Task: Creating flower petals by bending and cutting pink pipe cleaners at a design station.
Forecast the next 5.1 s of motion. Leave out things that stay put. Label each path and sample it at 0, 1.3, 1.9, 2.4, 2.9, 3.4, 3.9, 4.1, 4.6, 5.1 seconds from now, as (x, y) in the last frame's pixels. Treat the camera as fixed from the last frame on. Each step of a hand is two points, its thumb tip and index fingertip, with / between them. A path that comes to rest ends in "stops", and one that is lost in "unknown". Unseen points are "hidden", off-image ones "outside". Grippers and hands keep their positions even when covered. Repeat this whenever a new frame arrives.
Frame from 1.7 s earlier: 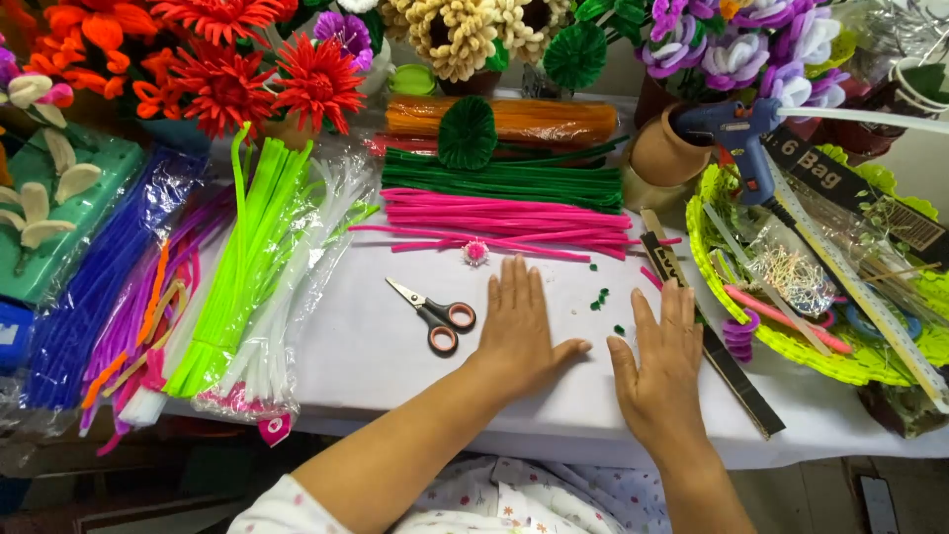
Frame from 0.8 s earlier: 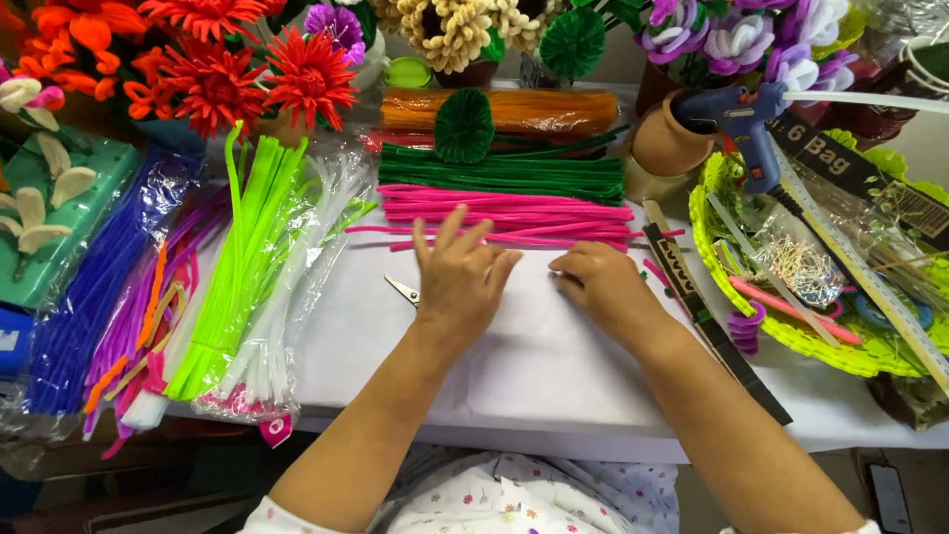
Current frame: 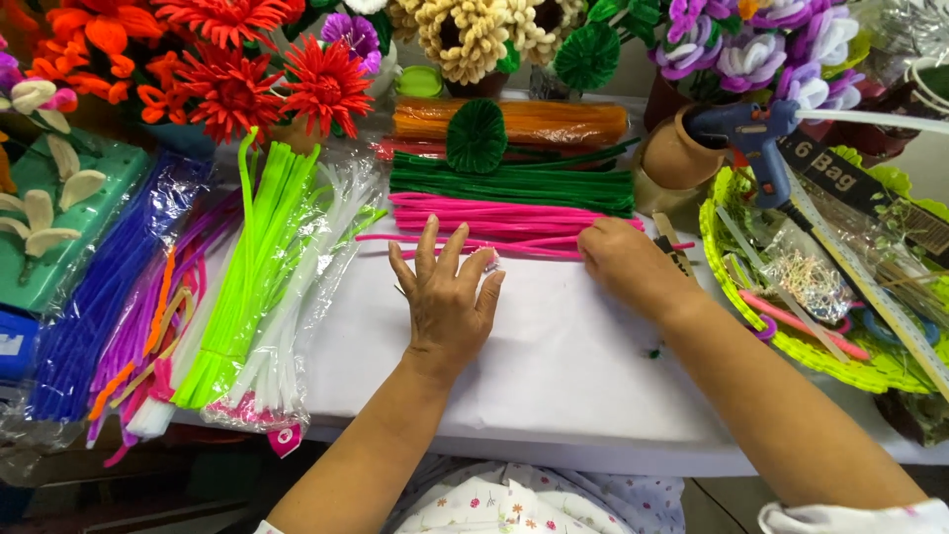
black and orange scissors: hidden (460, 316) (492, 318) (520, 315) stops
pink pipe cleaner: (460, 245) (460, 245) (460, 245) (501, 240) (556, 179) (668, 179) (593, 134) (602, 77) (617, 96) (614, 99)
left hand: (503, 271)/(490, 257) (484, 317)/(470, 287) (505, 358)/(500, 315) (443, 239)/(456, 236) (476, 193)/(482, 187) (534, 196)/(541, 205) (462, 150)/(478, 154) (498, 159)/(506, 155) (549, 185)/(554, 186) (556, 185)/(559, 179)
right hand: (586, 253)/(591, 250) (659, 244)/(667, 253) (623, 287)/(613, 272) (537, 241)/(540, 245) (582, 194)/(580, 172) (573, 186)/(568, 184) (658, 167)/(654, 164) (623, 182)/(620, 176) (549, 217)/(551, 210) (546, 216)/(552, 214)

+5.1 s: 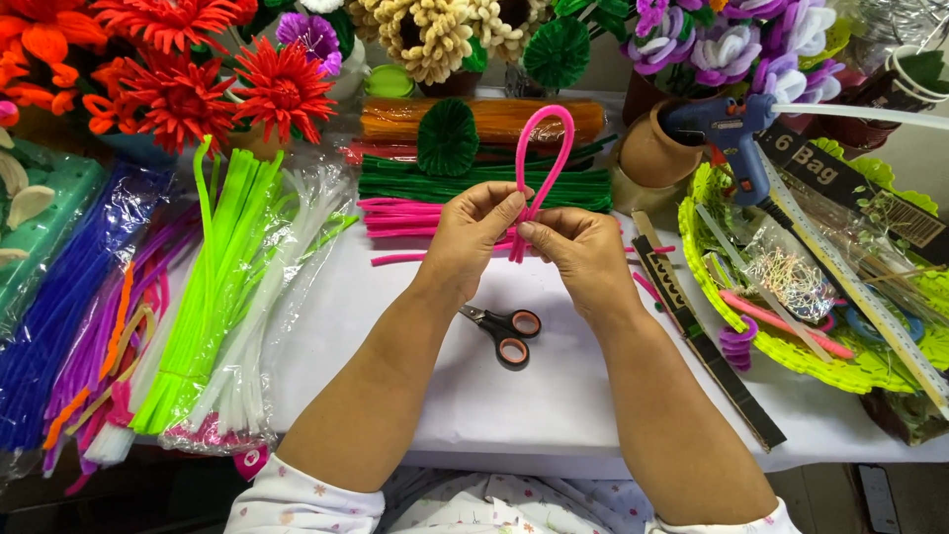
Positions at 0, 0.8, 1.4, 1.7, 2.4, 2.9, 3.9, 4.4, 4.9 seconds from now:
pink pipe cleaner: (550, 111) (628, 92) (614, 89) (628, 134) (595, 166) (583, 179) (576, 198) (537, 236) (441, 144)
left hand: (526, 192)/(529, 185) (549, 218)/(550, 213) (554, 223)/(555, 216) (529, 224)/(534, 218) (506, 222)/(516, 200) (492, 228)/(504, 159) (490, 225)/(499, 136) (503, 242)/(493, 164) (443, 158)/(471, 171)
right hand: (517, 225)/(523, 222) (558, 191)/(561, 197) (556, 193)/(556, 199) (634, 160)/(639, 147) (637, 183)/(638, 169) (633, 197)/(635, 177) (643, 187)/(671, 166) (584, 201)/(621, 175) (497, 329)/(517, 310)

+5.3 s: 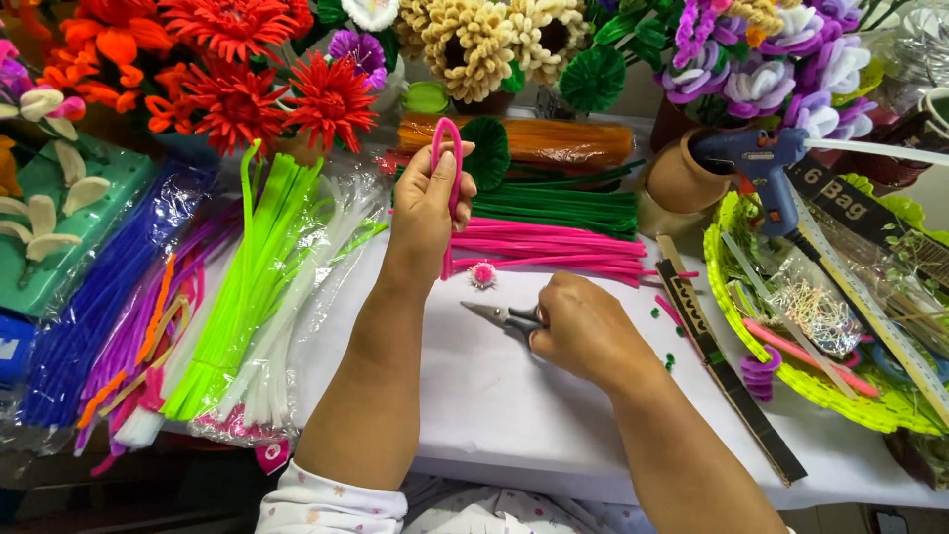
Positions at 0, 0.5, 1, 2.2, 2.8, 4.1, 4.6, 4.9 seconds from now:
black and orange scissors: (512, 319) (578, 231) (560, 227) (546, 303) (552, 324) stops
pink pipe cleaner: (446, 153) (476, 154) (534, 191) (454, 185) (501, 217) (543, 239) (590, 232) (588, 234)
left hand: (449, 153)/(473, 148) (478, 162)/(500, 154) (533, 201)/(557, 184) (451, 160)/(476, 143) (505, 193)/(514, 176) (542, 216)/(542, 175) (564, 239)/(594, 217) (561, 239)/(593, 219)
right hand: (540, 342)/(553, 330) (564, 266)/(558, 275) (578, 254)/(534, 284) (574, 328)/(577, 298) (532, 281)/(511, 268) (584, 231)/(588, 212) (604, 221)/(622, 195) (601, 220)/(615, 201)

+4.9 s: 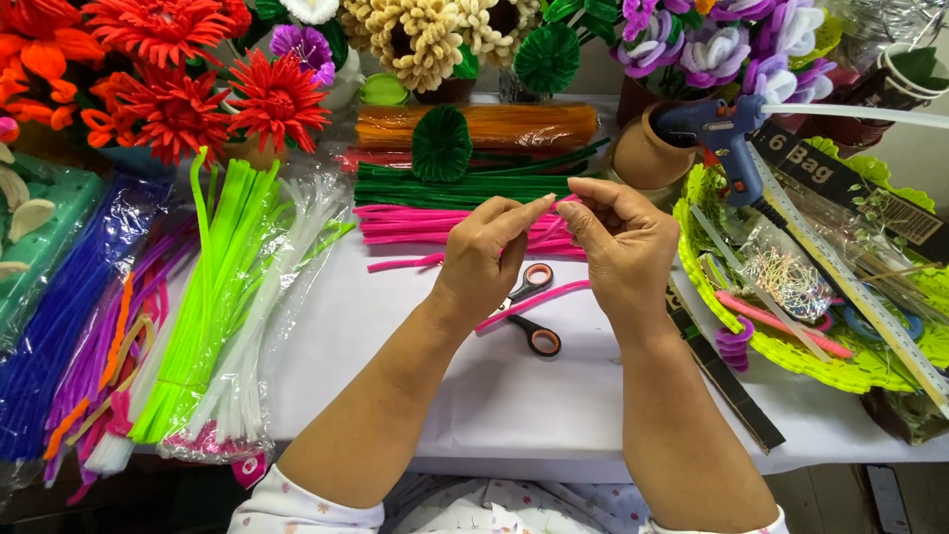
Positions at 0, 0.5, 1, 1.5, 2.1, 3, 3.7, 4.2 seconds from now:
black and orange scissors: (517, 310) (517, 310) (517, 310) (517, 310) (515, 311) (508, 196) (532, 209) (522, 218)
pink pipe cleaner: (549, 217) (533, 204) (530, 194) (501, 190) (432, 147) (446, 158) (429, 139) (500, 172)
left hand: (523, 224)/(552, 201) (536, 229)/(529, 171) (511, 196)/(508, 163) (521, 207)/(536, 198) (452, 167)/(459, 164) (474, 189)/(483, 175) (456, 167)/(456, 160) (502, 194)/(499, 194)
right hand: (560, 201)/(573, 180) (575, 194)/(585, 193) (576, 194)/(583, 200) (528, 219)/(538, 211) (547, 283)/(544, 281) (534, 209)/(540, 205) (509, 249)/(523, 256) (517, 257)/(502, 273)

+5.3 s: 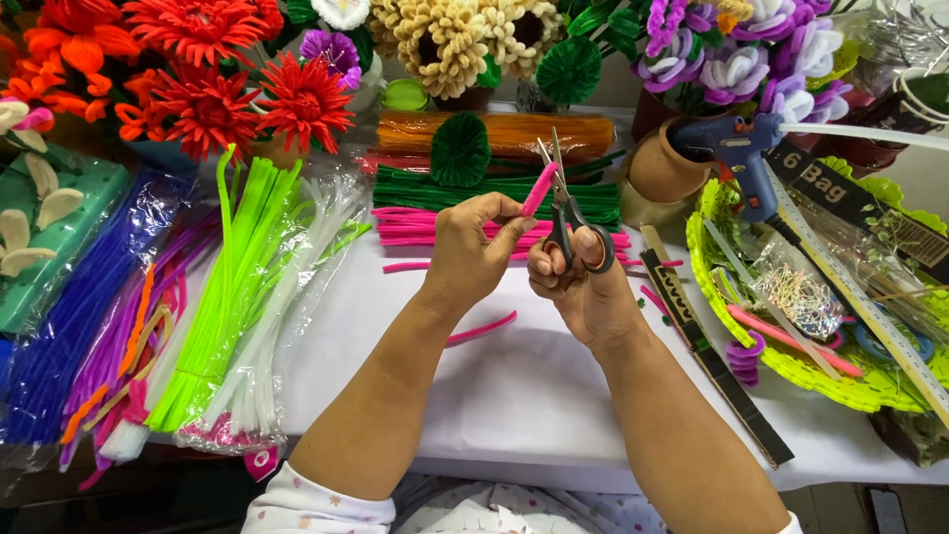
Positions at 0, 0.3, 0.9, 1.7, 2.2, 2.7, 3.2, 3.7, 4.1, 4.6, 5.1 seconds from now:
black and orange scissors: (565, 209) (627, 190) (558, 339) stops
pink pipe cleaner: (538, 191) (503, 167) (505, 182) (536, 228) (526, 202) (554, 220) (558, 224) (562, 236) (563, 235) (550, 239) (523, 224)
short pink pipe cleaner piece: (652, 300) hidden hidden (619, 236) (564, 207) (571, 213) (571, 209) (576, 219) (577, 215) (561, 221) (526, 217)
left hand: (530, 220)/(527, 221) (509, 201)/(509, 197) (515, 216)/(503, 208) (527, 251)/(525, 248) (530, 220)/(526, 227) (558, 243)/(548, 248) (555, 249)/(549, 249) (556, 259)/(552, 257) (555, 257)/(554, 248) (557, 240)/(556, 234) (532, 225)/(527, 226)
right hand: (582, 229)/(555, 266) (605, 229)/(608, 246) (617, 316)/(606, 309) (629, 217)/(629, 211) (577, 178)/(576, 172) (579, 191)/(579, 188) (574, 198)/(576, 187) (576, 207)/(574, 203) (579, 200)/(578, 205) (554, 211)/(555, 213) (572, 224)/(574, 231)

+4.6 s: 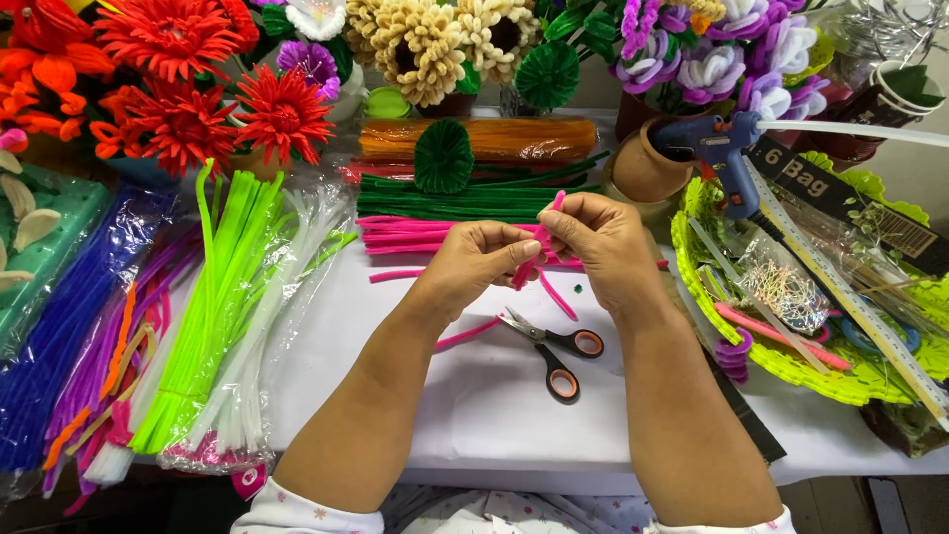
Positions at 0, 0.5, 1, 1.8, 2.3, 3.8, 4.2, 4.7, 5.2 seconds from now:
black and orange scissors: (549, 343) (549, 343) (564, 336) (578, 341) (562, 334) (562, 337) (590, 337) (580, 343) (568, 343)
pink pipe cleaner: (535, 245) (508, 231) (503, 250) (471, 269) (493, 300) (501, 312) (481, 304) (484, 236) (505, 261)
short pink pipe cleaner piece: (546, 227) (511, 223) (508, 244) (476, 266) (493, 297) (500, 310) (484, 301) (487, 233) (510, 261)
left hand: (542, 246)/(541, 240) (517, 232)/(513, 232) (518, 250)/(503, 261) (487, 278)/(463, 282) (502, 306)/(494, 309) (512, 321)/(507, 322) (499, 309)/(493, 309) (498, 231)/(497, 227) (515, 263)/(510, 204)
right hand: (538, 216)/(540, 219) (557, 230)/(559, 236) (599, 365)/(601, 359) (608, 357)/(606, 338) (540, 389)/(566, 343) (548, 384)/(588, 364) (561, 372)/(588, 347) (617, 384)/(621, 373) (511, 244)/(506, 230)

